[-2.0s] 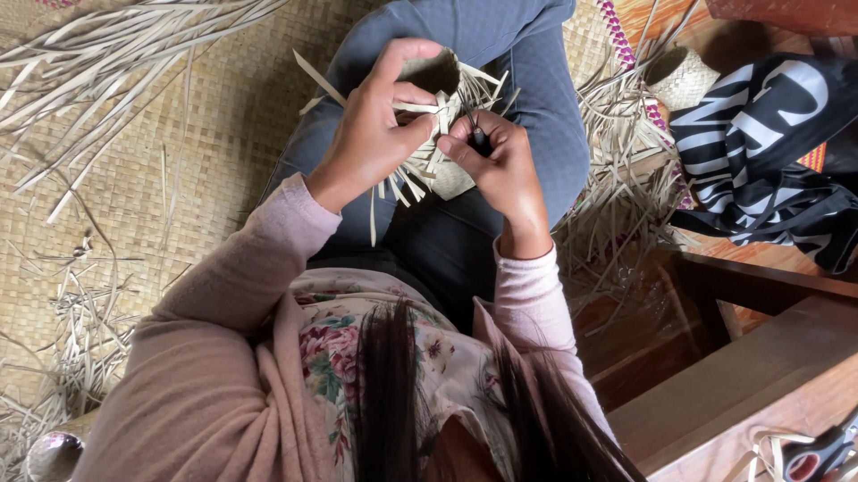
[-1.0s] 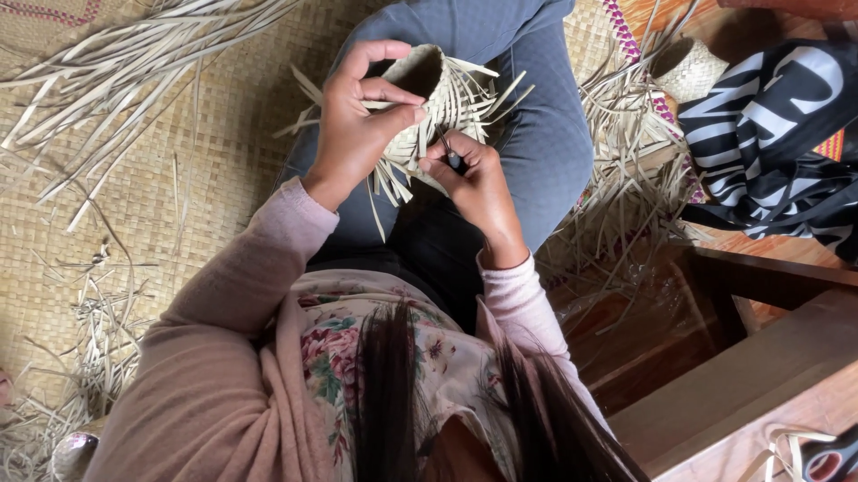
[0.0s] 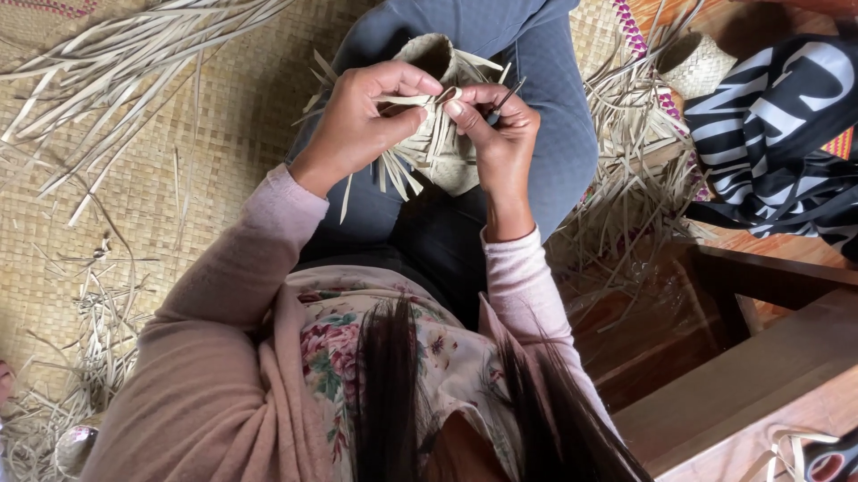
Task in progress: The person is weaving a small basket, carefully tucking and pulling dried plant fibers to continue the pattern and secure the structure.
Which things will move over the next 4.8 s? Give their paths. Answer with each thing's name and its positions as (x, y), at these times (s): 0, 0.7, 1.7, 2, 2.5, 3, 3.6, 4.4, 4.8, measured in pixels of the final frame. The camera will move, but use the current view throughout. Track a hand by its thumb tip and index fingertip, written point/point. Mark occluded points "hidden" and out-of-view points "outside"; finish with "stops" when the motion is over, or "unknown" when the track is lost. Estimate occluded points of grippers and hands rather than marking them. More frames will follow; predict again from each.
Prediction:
black-handled weaving awl: (495, 115) (480, 113) (468, 115) (472, 114) (443, 143) (443, 146) (431, 156) (425, 183) (425, 183)
left hand: (421, 114)/(434, 93) (432, 116)/(433, 112) (419, 117)/(424, 97) (422, 120)/(429, 103) (424, 99)/(422, 95) (431, 103)/(425, 103) (418, 109)/(419, 102) (433, 121)/(429, 108) (423, 119)/(421, 108)
right hand: (452, 105)/(458, 95) (447, 113)/(450, 112) (442, 107)/(444, 102) (444, 109)/(449, 101) (447, 155)/(438, 120) (447, 156)/(434, 127) (432, 158)/(434, 144) (441, 110)/(450, 116) (443, 116)/(443, 108)

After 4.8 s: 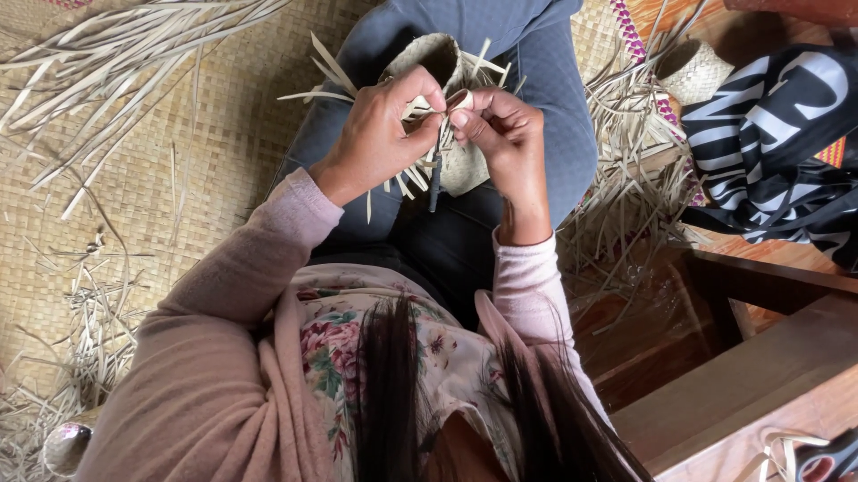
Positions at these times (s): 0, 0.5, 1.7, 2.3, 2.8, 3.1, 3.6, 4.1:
black-handled weaving awl: (436, 179) (436, 179) (436, 179) (420, 208) (479, 165) (490, 131) (482, 121) (477, 148)
left hand: (434, 119)/(433, 107) (433, 115)/(429, 93) (439, 109)/(438, 113) (437, 118)/(437, 119) (433, 120)/(433, 122) (444, 128)/(440, 126) (432, 131)/(440, 100) (429, 124)/(449, 112)
right hand: (454, 117)/(454, 108) (451, 104)/(454, 95) (435, 161)/(453, 167) (420, 208)/(426, 198) (474, 169)/(473, 147) (452, 126)/(460, 125) (453, 108)/(458, 114) (427, 152)/(455, 138)

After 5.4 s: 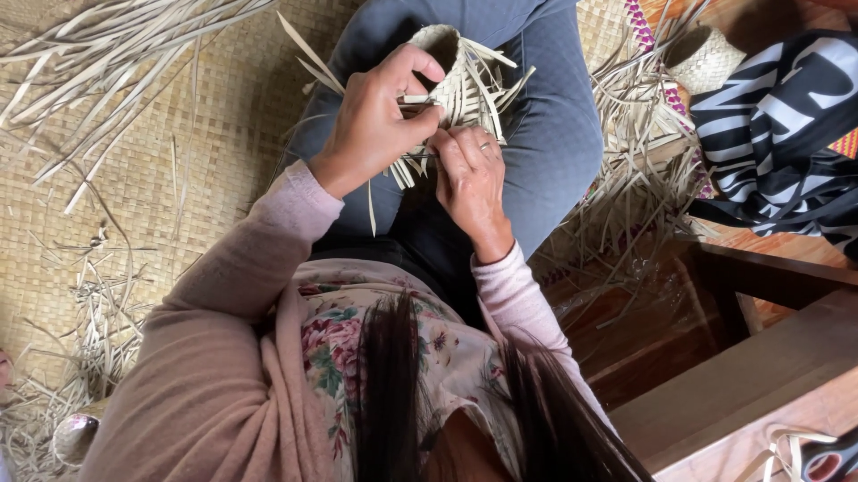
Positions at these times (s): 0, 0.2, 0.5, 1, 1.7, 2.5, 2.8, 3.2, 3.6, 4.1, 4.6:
black-handled weaving awl: hidden hidden hidden (431, 161) (436, 163) (433, 153) (443, 159) (450, 163) (452, 162) (447, 163) (465, 159)
left hand: (437, 113)/(435, 78) (427, 105)/(429, 80) (428, 114)/(415, 107) (433, 103)/(422, 105) (422, 122)/(434, 106) (409, 111)/(431, 100) (415, 113)/(433, 106) (421, 121)/(426, 120) (422, 126)/(416, 120) (429, 102)/(404, 126) (421, 130)/(437, 94)
right hand: (434, 148)/(431, 136) (425, 165)/(419, 149) (420, 164)/(420, 156) (435, 183)/(439, 133) (437, 174)/(431, 138) (426, 167)/(429, 135) (429, 162)/(436, 138) (431, 158)/(438, 138) (434, 153)/(438, 139) (430, 161)/(435, 150) (446, 149)/(453, 147)

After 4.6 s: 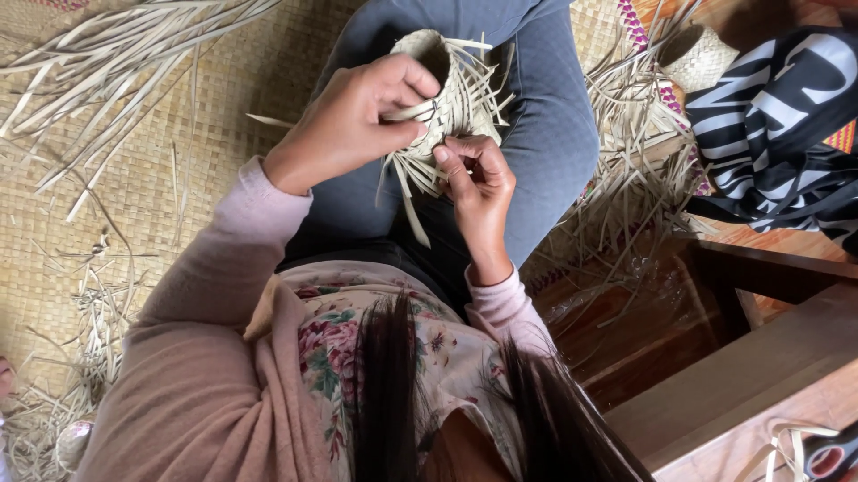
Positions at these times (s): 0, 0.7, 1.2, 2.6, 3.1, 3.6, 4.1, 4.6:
small woven straw basket: (441, 103) (434, 104) (433, 111) (432, 112) (434, 112) (441, 114) (448, 110) (457, 111)
black-handled weaving awl: (457, 161) (454, 159) (451, 164) (451, 166) (450, 166) (437, 158) (436, 169) (424, 160)
left hand: (412, 134)/(428, 97) (417, 131)/(429, 126) (414, 131)/(407, 125) (420, 125)/(416, 123) (428, 132)/(424, 131) (422, 119)/(419, 61) (412, 116)/(445, 50) (415, 117)/(431, 87)
right hand: (438, 152)/(446, 150) (436, 153)/(443, 151) (434, 162)/(442, 159) (436, 161)/(444, 160) (434, 162)/(440, 150) (437, 166)/(438, 145) (435, 176)/(434, 146) (424, 176)/(420, 139)

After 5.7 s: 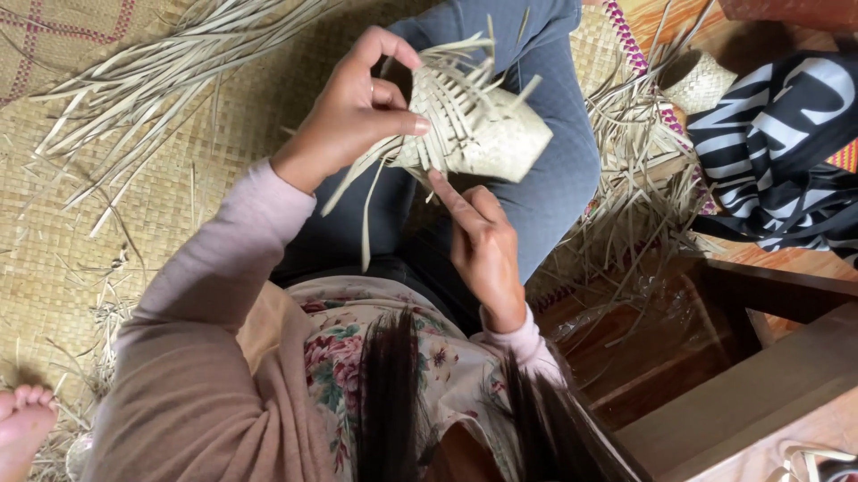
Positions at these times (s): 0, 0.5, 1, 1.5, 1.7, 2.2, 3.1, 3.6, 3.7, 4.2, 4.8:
small woven straw basket: (466, 120) (450, 131) (436, 129) (429, 133) (428, 134) (429, 133) (450, 129) stops
black-handled weaving awl: hidden (484, 179) (491, 169) (468, 161) (469, 161) (466, 164) (449, 176) (457, 175) (459, 176) (467, 174) (478, 172)
left hand: (416, 132)/(411, 64) (422, 171)/(424, 109) (421, 147)/(428, 132) (394, 82)/(397, 87) (422, 121)/(414, 125) (394, 77)/(400, 97) (430, 119)/(436, 100) (435, 122)/(440, 118) (426, 129)/(436, 126) (419, 127)/(426, 136) (430, 94)/(421, 121)
right hand: (455, 211)/(433, 172) (473, 187)/(477, 152) (461, 155)/(488, 121) (442, 152)/(455, 125) (441, 152)/(456, 125) (440, 154)/(458, 124) (453, 185)/(439, 145) (445, 172)/(447, 141) (445, 175)/(446, 143) (443, 168)/(445, 154) (453, 159)/(458, 151)

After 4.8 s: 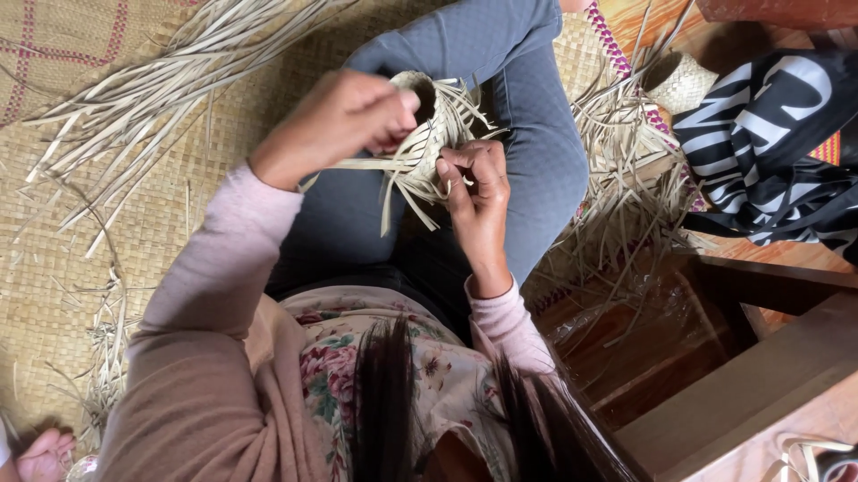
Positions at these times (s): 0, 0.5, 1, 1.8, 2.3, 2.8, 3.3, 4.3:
black-handled weaving awl: (463, 177) (460, 177) (457, 177) (456, 176) (454, 178) (449, 185) (448, 193) hidden
left hand: (412, 103)/(405, 129) (409, 138)/(418, 138) (409, 134)/(417, 131) (407, 132)/(415, 130) (408, 136)/(413, 137) (440, 138)/(397, 138) (415, 139)/(406, 121) (412, 119)/(394, 131)
right hand: (438, 165)/(442, 158) (435, 169)/(440, 163) (432, 171)/(435, 165) (430, 168)/(434, 162) (429, 171)/(433, 164) (425, 177)/(429, 171) (429, 184)/(423, 163) (456, 232)/(428, 188)

